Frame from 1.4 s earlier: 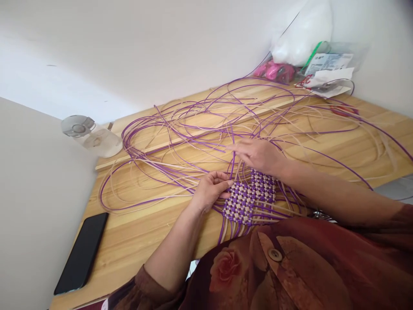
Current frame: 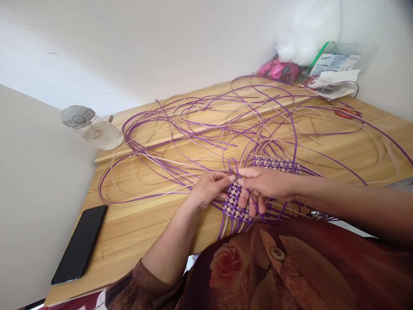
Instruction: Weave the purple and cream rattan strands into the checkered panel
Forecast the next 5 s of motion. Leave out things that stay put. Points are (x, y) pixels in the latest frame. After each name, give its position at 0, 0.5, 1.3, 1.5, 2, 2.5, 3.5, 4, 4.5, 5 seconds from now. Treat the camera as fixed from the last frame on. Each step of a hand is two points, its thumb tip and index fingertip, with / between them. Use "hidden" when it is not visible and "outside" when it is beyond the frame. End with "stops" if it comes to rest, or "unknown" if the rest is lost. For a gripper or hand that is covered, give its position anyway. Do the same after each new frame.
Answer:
pair of purple rattan strands: (234, 164) (231, 168) (231, 176) (233, 170) (236, 171) (236, 179) (232, 184) (231, 173) stops
left hand: (238, 178)/(233, 186) (241, 183)/(230, 186) (242, 188)/(236, 182) (241, 181)/(234, 183) (240, 180)/(234, 176) (239, 177)/(233, 182) (238, 177)/(229, 181) (239, 180)/(227, 182) (239, 176)/(231, 183) (237, 180)/(231, 182)
right hand: (235, 183)/(228, 181) (237, 166)/(229, 165) (229, 173)/(231, 178) (230, 160)/(230, 165) (245, 180)/(248, 186) (243, 188)/(253, 198) (247, 205)/(244, 210) (265, 202)/(263, 207) (237, 171)/(239, 176) (257, 187)/(256, 190)

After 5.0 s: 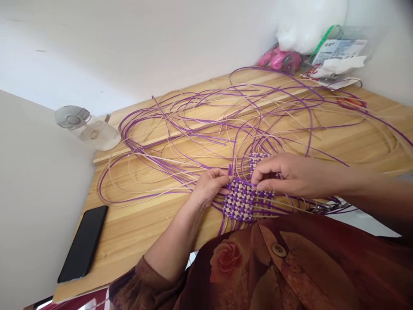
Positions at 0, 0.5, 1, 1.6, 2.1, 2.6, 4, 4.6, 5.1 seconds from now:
pair of purple rattan strands: (231, 171) (231, 169) (230, 173) (228, 169) (230, 169) (232, 168) (231, 174) (234, 194) (233, 191)
right hand: (255, 185)/(255, 188) (234, 167)/(233, 166) (229, 168)/(231, 168) (229, 161)/(227, 162) unknown

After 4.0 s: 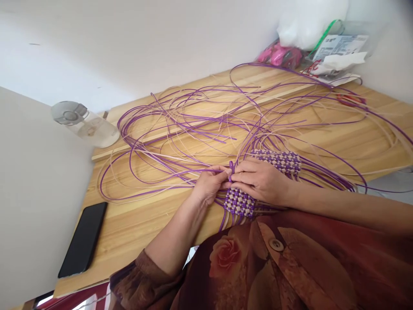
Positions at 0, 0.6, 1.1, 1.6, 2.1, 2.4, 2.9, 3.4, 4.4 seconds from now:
pair of purple rattan strands: (232, 171) (234, 189) (233, 187) (238, 195) hidden hidden hidden hidden hidden
long purple rattan strand: hidden (241, 149) (241, 149) (235, 153) (246, 140) (247, 143) (244, 137) (289, 111) (266, 114)
right hand: (236, 186)/(234, 185) (236, 204)/(244, 207) (232, 203)/(241, 202) (231, 165)/(237, 169) (259, 109)/(266, 117) (260, 113)/(266, 120) (260, 135)/(259, 136) (309, 46)/(331, 53) (298, 103)/(297, 100)

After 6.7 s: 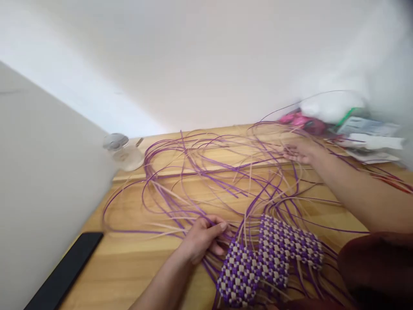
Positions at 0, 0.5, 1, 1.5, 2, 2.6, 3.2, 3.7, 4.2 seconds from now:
purple and cream checkered woven panel: (265, 257) (262, 254) (262, 254) (277, 248) (274, 248) (270, 250) (270, 261) (277, 269) (281, 286)
loose purple and cream rattan strands: (103, 215) (115, 208) (124, 203) (103, 224) stops
right hand: (282, 139)/(279, 141) (312, 182)/(307, 186) (314, 186)/(310, 190) (311, 184)/(309, 188) (316, 187)/(312, 192) (316, 187)/(312, 189) (316, 192)/(314, 188) (321, 196)/(322, 194) (320, 194)/(321, 194)

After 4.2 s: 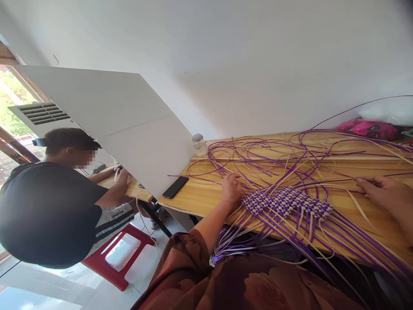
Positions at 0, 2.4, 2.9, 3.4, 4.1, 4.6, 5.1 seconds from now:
loose purple and cream rattan strands: (190, 175) (190, 175) (217, 133) (193, 168) (189, 170) stops

